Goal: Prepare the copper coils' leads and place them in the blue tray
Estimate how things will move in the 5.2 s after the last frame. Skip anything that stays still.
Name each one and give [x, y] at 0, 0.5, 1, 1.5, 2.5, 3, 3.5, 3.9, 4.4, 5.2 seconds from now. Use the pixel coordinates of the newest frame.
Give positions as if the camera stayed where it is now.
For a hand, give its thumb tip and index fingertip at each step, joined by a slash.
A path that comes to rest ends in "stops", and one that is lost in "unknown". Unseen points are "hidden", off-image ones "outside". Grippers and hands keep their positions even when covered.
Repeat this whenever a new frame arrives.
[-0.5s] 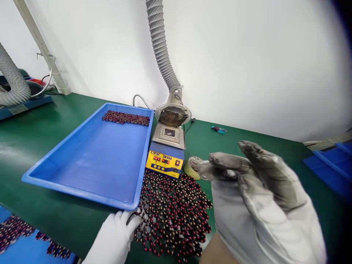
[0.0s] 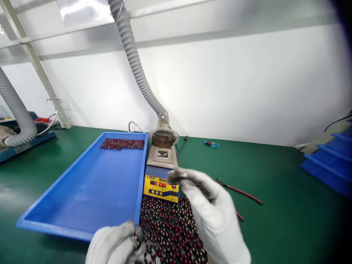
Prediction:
copper-wound coil with metal core: [149, 236] [176, 186] [158, 188] [163, 191] [162, 200] [161, 196] [163, 202] [159, 193] [159, 187] [151, 180]
right hand: [183, 183]/[178, 174] [192, 189]/[179, 186] [163, 182]/[158, 173] [164, 199]/[162, 182] [164, 199]/[167, 196] [183, 182]/[183, 181] [164, 194]/[171, 196] [175, 182]/[176, 179] [157, 185]/[158, 175] [152, 184]/[153, 178]

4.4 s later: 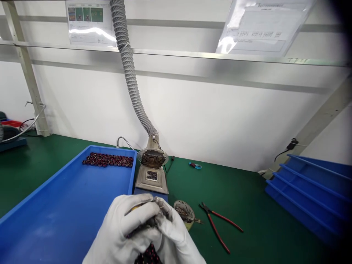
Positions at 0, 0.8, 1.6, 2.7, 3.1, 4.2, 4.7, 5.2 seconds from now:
copper-wound coil with metal core: [154, 219] [145, 210] [156, 211] [150, 221] [148, 223] [151, 210] [153, 215] [151, 218]
left hand: [151, 226]/[158, 207] [136, 209]/[139, 198] [151, 217]/[154, 201] [128, 207]/[132, 200] [136, 222]/[146, 223] [130, 215]/[136, 217] [131, 200]/[132, 194] [135, 209]/[131, 194]
right hand: [151, 215]/[151, 203] [146, 214]/[146, 205] [162, 204]/[154, 203] [148, 203]/[149, 208] [146, 202]/[148, 206] [152, 208]/[154, 206] [153, 223]/[155, 224] [147, 224]/[152, 228]

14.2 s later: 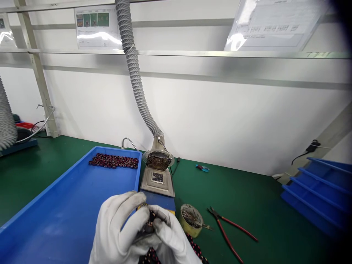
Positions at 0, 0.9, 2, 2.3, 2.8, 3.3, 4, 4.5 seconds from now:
copper-wound coil with metal core: [149, 222] [153, 227] [149, 215] [146, 217] [147, 218] [152, 215] [151, 224] [151, 225]
left hand: [151, 234]/[146, 209] [155, 234]/[155, 216] [143, 231]/[148, 216] [140, 219]/[143, 206] [142, 219]/[148, 214] [147, 224]/[151, 201] [137, 229]/[146, 224] [136, 228]/[144, 220]
right hand: [157, 221]/[147, 208] [154, 235]/[157, 221] [147, 219]/[147, 206] [148, 214]/[145, 208] [143, 216]/[144, 205] [161, 211]/[152, 205] [150, 206]/[149, 206] [152, 204]/[150, 207]

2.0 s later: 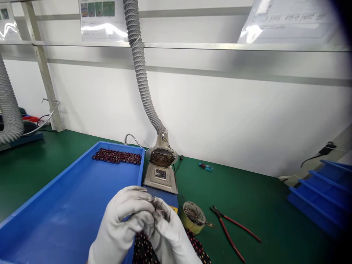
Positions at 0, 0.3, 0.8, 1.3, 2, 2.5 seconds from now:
copper-wound coil with metal core: [155, 211] [151, 212] [152, 214] [157, 211] [156, 220] [156, 221]
left hand: [150, 227]/[154, 213] [145, 215]/[148, 202] [148, 215]/[154, 211] [152, 220]/[157, 198] [142, 225]/[151, 220] [142, 224]/[150, 216]
right hand: [152, 215]/[151, 202] [153, 210]/[149, 203] [148, 212]/[148, 201] [167, 208]/[157, 201] [155, 202]/[153, 202] [156, 200]/[154, 203]

